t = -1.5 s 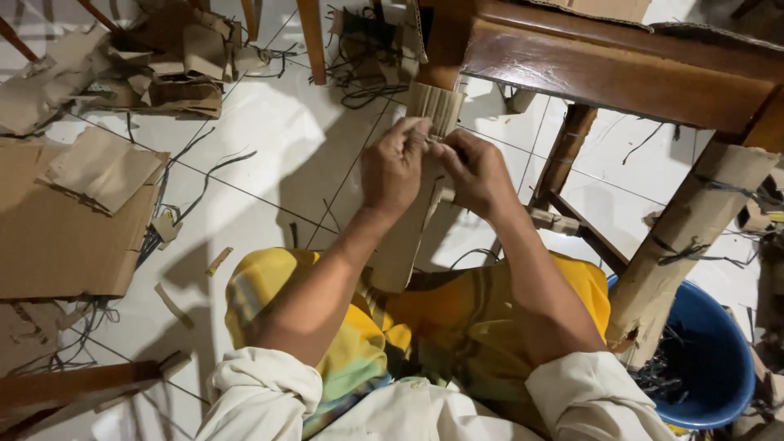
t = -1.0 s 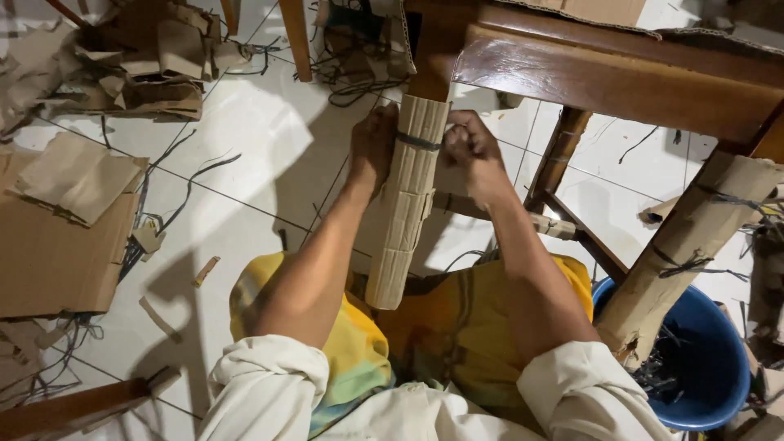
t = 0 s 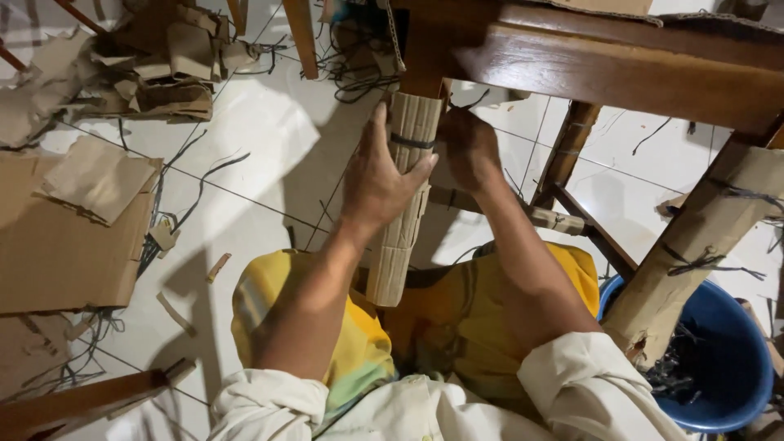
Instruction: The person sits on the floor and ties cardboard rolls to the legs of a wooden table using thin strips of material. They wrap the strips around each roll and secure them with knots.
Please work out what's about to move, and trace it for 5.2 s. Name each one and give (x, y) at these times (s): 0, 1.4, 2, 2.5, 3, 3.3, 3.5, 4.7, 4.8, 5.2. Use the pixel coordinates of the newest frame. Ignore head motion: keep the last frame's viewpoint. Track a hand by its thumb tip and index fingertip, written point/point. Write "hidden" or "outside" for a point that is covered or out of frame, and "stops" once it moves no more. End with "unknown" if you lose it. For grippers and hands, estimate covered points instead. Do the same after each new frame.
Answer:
black tying strip: (414, 142) (424, 130) (443, 133) (442, 142) (433, 139) (423, 144) (428, 144) (407, 139) (410, 142) (416, 142)
left hand: (433, 160)/(386, 102) (431, 139)/(434, 147) (433, 138)/(441, 122) (439, 145)/(440, 140) (426, 145)/(430, 136) (416, 144)/(411, 134) (415, 150)/(412, 146) (366, 115)/(376, 128) (365, 115)/(375, 126) (382, 127)/(388, 137)
right hand: (447, 120)/(436, 124) (436, 157)/(438, 140) (459, 157)/(451, 165) (458, 153)/(453, 156) (446, 145)/(439, 136) (438, 154)/(433, 148) (440, 152)/(437, 151) (484, 130)/(457, 153) (487, 129)/(470, 159) (460, 121)/(456, 148)

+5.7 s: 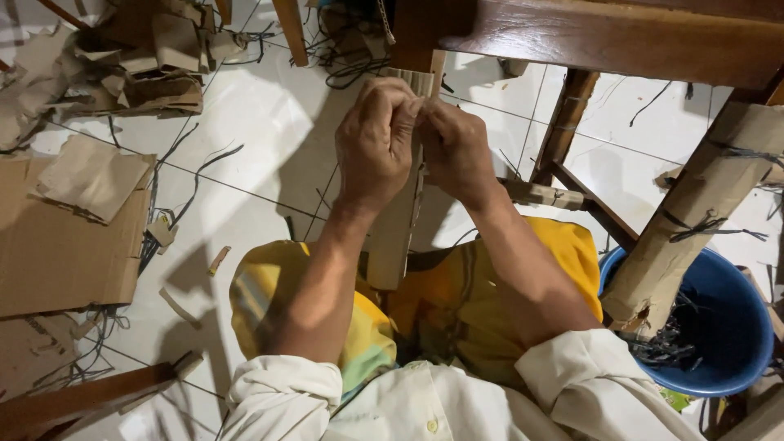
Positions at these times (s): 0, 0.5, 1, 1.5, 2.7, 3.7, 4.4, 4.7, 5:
black tying strip: (423, 105) (421, 106) (427, 114) (425, 116) (437, 112) (428, 119) stops
left hand: (408, 100)/(405, 109) (403, 115)/(412, 105) (407, 115)/(419, 114) (411, 108)/(416, 117) (435, 115)/(431, 114) (421, 127)/(410, 102) (412, 124)/(405, 104) (409, 121)/(405, 110) (409, 120)/(419, 111)
right hand: (419, 115)/(409, 115) (433, 107)/(421, 123) (447, 97)/(439, 87) (435, 118)/(435, 120) (491, 93)/(506, 63) (435, 118)/(441, 114) (427, 124)/(425, 111) (431, 129)/(426, 127) (431, 120)/(419, 129)

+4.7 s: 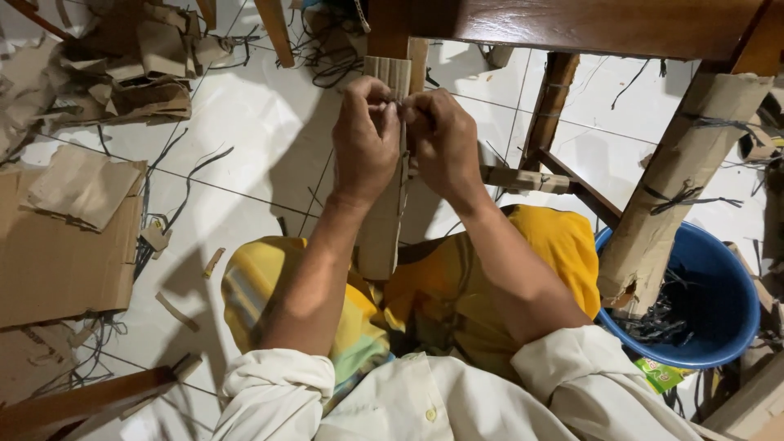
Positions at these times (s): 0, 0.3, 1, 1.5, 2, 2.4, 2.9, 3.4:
left hand: (389, 107)/(384, 95) (388, 106)/(397, 96) (364, 116)/(370, 119) (400, 118)/(396, 118) (373, 114)/(368, 115) (380, 189)/(379, 195) (379, 145)/(376, 133) (389, 150)/(378, 131)
right hand: (411, 114)/(405, 113) (410, 105)/(398, 114) (430, 107)/(431, 108) (435, 96)/(428, 102) (427, 90)/(443, 97) (395, 169)/(414, 147) (399, 158)/(412, 134) (426, 217)/(426, 198)

